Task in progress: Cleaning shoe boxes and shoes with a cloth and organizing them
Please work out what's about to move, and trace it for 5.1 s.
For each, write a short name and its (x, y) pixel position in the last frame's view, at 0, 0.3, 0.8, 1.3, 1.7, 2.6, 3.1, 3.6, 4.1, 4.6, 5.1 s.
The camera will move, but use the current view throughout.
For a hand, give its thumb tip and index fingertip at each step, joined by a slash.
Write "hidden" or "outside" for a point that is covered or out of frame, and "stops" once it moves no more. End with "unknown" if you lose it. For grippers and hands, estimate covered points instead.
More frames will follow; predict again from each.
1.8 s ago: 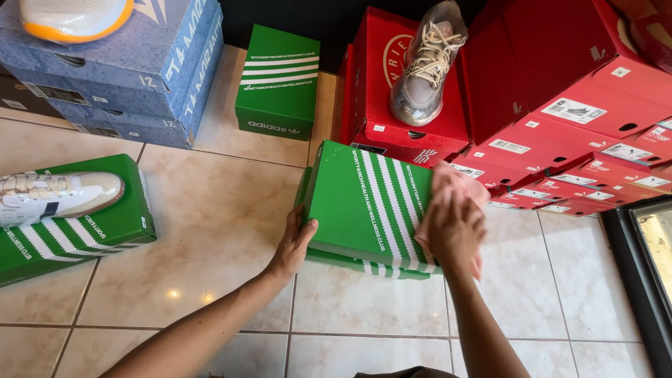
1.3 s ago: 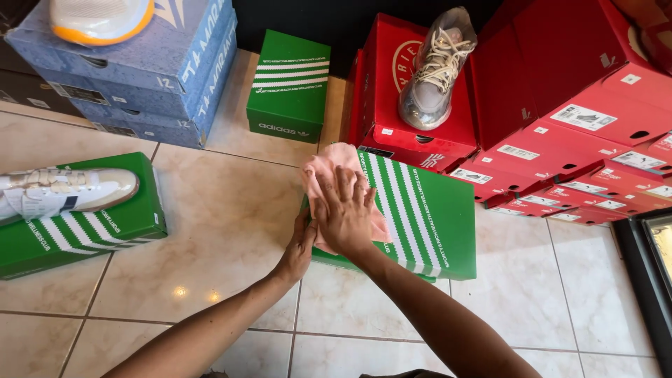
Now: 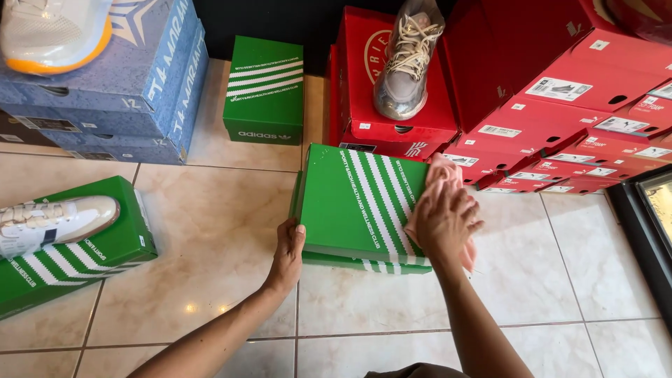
pink cloth: (445, 205) (331, 193) (449, 203) (319, 202) (467, 227) (355, 182) (352, 180) (351, 184) (271, 168) (276, 180) (409, 65)
green Adidas shoe box: (265, 86) (265, 86) (265, 86) (265, 86) (265, 86) (265, 86) (257, 83) (230, 165) (213, 220) (203, 231) (198, 193)
left hand: (302, 225)/(300, 220) (303, 224)/(302, 212) (300, 225)/(297, 213) (294, 224)/(296, 213) (294, 214)/(283, 210) (271, 149)/(274, 159) (267, 122)/(271, 131) (216, 209)/(205, 227) (198, 277)/(196, 294) (188, 272)/(172, 267) (146, 273)/(163, 249)
right hand: (428, 197)/(448, 182) (308, 209)/(317, 176) (430, 206)/(448, 186) (295, 218)/(291, 186) (462, 210)/(476, 203) (342, 199)/(345, 171) (339, 199)/(342, 171) (343, 198)/(339, 180) (267, 158)/(279, 166) (274, 170)/(284, 169) (436, 72)/(447, 73)

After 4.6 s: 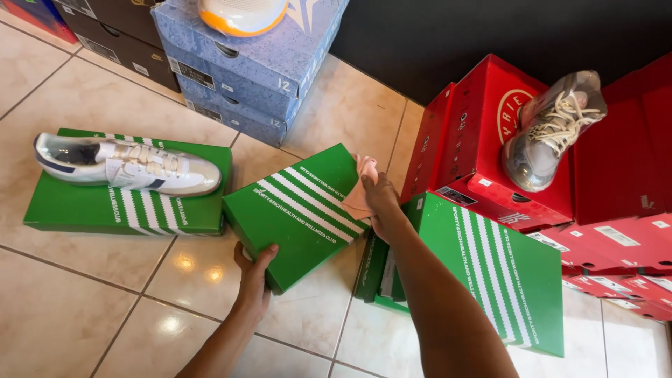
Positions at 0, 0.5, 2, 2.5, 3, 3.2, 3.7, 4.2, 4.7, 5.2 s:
pink cloth: (362, 187) (619, 146) (587, 254) (589, 262) (596, 254) (598, 252) (597, 241) (596, 240) (446, 193) (579, 252)
green Adidas shoe box: (300, 215) (366, 190) (516, 243) (506, 247) (512, 239) (510, 233) (509, 225) (508, 227) (510, 236) (510, 236)
left hand: (272, 250)/(249, 236) (268, 245)/(279, 224) (469, 216)/(455, 180) (441, 305)/(429, 247) (426, 341)/(428, 276) (428, 341)/(427, 276) (430, 341)/(427, 277) (426, 345)/(422, 279) (408, 271)/(404, 230) (473, 212)/(454, 187)
right hand: (367, 178)/(372, 180) (667, 167)/(652, 168) (600, 248)/(618, 231) (599, 256)/(612, 245) (609, 239)/(610, 232) (608, 242)/(609, 231) (604, 232)/(607, 224) (606, 232)/(615, 220) (429, 225)/(429, 187) (548, 256)/(597, 233)

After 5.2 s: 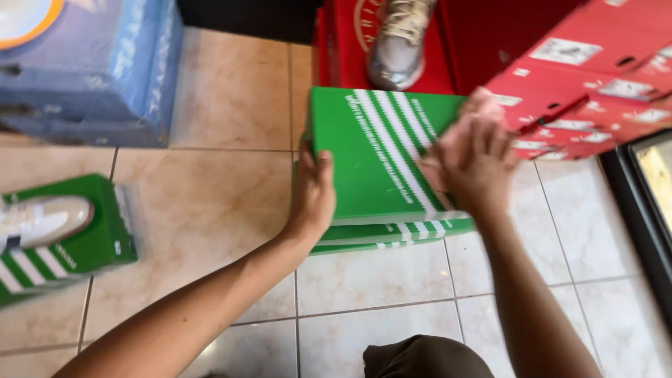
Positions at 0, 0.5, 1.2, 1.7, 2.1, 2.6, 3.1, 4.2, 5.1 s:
pink cloth: (464, 142) (391, 119) (364, 127) (483, 134) (401, 122) (476, 124) (369, 122) (430, 134) (367, 137)
left hand: (328, 151)/(313, 133) (329, 148)/(317, 143) (328, 152)/(315, 124) (329, 149)/(325, 115) (332, 138)/(321, 128) (352, 135)/(324, 121) (347, 142)/(332, 125) (342, 147)/(326, 135) (332, 149)/(317, 136)
right hand: (440, 158)/(474, 118) (357, 163)/(367, 107) (341, 167)/(330, 124) (467, 135)/(491, 117) (364, 154)/(371, 111) (442, 142)/(455, 109) (341, 164)/(335, 119) (387, 159)/(398, 118) (349, 188)/(341, 146)

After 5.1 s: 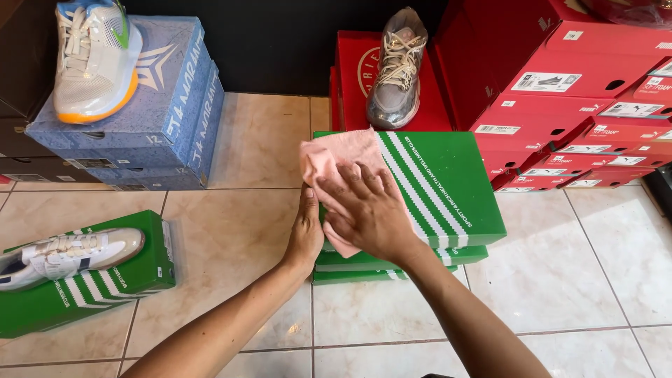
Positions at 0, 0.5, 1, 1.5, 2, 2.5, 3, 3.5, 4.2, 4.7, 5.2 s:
pink cloth: (341, 173) (506, 217) (453, 298) (365, 304) (313, 210) (272, 329) (294, 265) (289, 222) (294, 214) (293, 214) (279, 238)
green Adidas shoe box: (388, 260) (388, 260) (395, 280) (277, 337) (252, 318) (226, 300) (231, 220) (224, 166) (223, 145) (219, 145) (210, 162)
green Adidas shoe box: (373, 277) (373, 277) (380, 296) (328, 301) (274, 307) (216, 314) (236, 240) (233, 189) (234, 171) (235, 173) (213, 189)
green Adidas shoe box: (407, 191) (407, 191) (393, 207) (238, 263) (172, 231) (182, 215) (188, 143) (184, 82) (186, 63) (183, 62) (169, 84)
left hand: (310, 186)/(306, 175) (298, 189)/(312, 197) (219, 217)/(241, 217) (141, 302)/(178, 285) (169, 320)/(202, 298) (175, 306)/(205, 282) (207, 230)/(185, 237) (212, 180)/(188, 184) (212, 160)/(191, 167) (220, 171)/(195, 171) (152, 331)/(142, 324)
right hand: (327, 218)/(319, 182) (529, 199)/(521, 202) (444, 223)/(432, 231) (372, 203)/(363, 204) (324, 204)/(321, 192) (265, 311)/(301, 281) (284, 241)/(304, 224) (280, 197)/(297, 189) (282, 188)/(300, 183) (280, 193)/(296, 183) (274, 222)/(281, 208)

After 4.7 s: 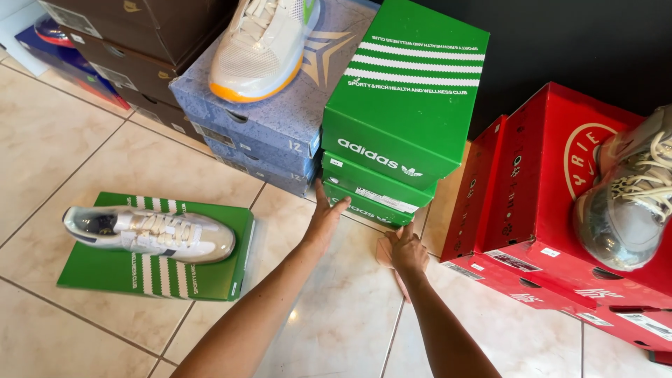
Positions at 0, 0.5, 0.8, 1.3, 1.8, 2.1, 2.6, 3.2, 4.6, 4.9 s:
pink cloth: (391, 260) (374, 291) (279, 351) (265, 322) (300, 362) (313, 358) (378, 301) (490, 190) (405, 256) (430, 242)
green Adidas shoe box: (376, 181) (363, 188) stops
green Adidas shoe box: (410, 84) (368, 153) stops
green Adidas shoe box: (158, 250) (158, 250) (158, 250) (198, 273) (230, 314) (227, 325) (247, 247) (337, 132) (408, 80) (415, 68)
white Adidas sneaker with dark stripes: (150, 233) (150, 233) (150, 233) (185, 258) (223, 310) (222, 318) (221, 201) (359, 63) (386, 3) (433, 21)
left hand: (348, 196)/(316, 179) (216, 347)/(210, 335) (61, 267)/(60, 263) (135, 321)/(120, 301) (160, 360)/(164, 352) outside/(147, 374) (82, 332)/(86, 280) (256, 140)/(223, 134) (359, 73)/(312, 6) (398, 92)/(359, 22)
right hand: (386, 232)/(406, 226) (377, 272)/(388, 256) (270, 315)/(273, 331) (253, 290)/(274, 275) (303, 313)/(308, 299) (315, 308)/(318, 289) (386, 224)/(384, 225) (459, 117)/(509, 29) (399, 174)/(422, 114) (431, 160)/(455, 105)

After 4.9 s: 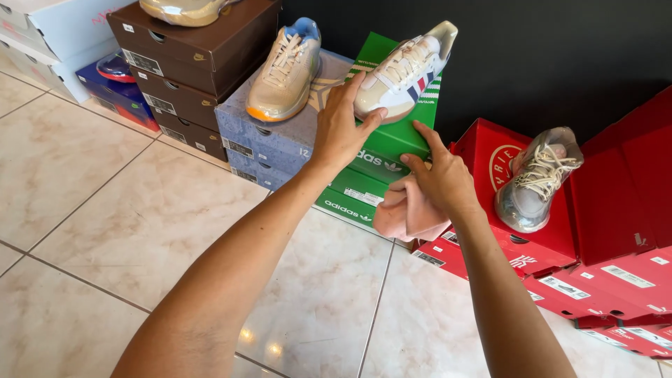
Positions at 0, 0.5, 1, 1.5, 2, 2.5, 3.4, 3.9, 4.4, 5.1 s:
pink cloth: (407, 212) (414, 191) (412, 183) (407, 183) (403, 183) (404, 194) (551, 221) (530, 213) (583, 233) (462, 312)
green Adidas shoe box: (394, 100) (392, 96) (390, 90) (387, 87) (389, 86) (388, 104) stops
grey plastic-wrapped sneaker: (538, 181) (538, 181) (538, 181) (538, 181) (538, 181) (538, 181) (558, 187) (530, 191) (545, 219) (420, 316)
left hand: (384, 112)/(361, 72) (364, 99)/(351, 76) (343, 110)/(344, 102) (340, 122)/(338, 107) (345, 134)/(333, 109) (337, 181)/(311, 151) (501, 229)/(469, 213) (468, 211)/(446, 215) (455, 206)/(448, 198) (349, 257)/(358, 258)
right hand: (406, 156)/(419, 123) (413, 135)/(426, 109) (412, 127)/(423, 104) (407, 126)/(418, 102) (404, 126)/(414, 101) (403, 149)/(433, 101) (536, 232)/(550, 215) (520, 233)/(523, 219) (592, 250)/(576, 238) (452, 331)/(432, 293)

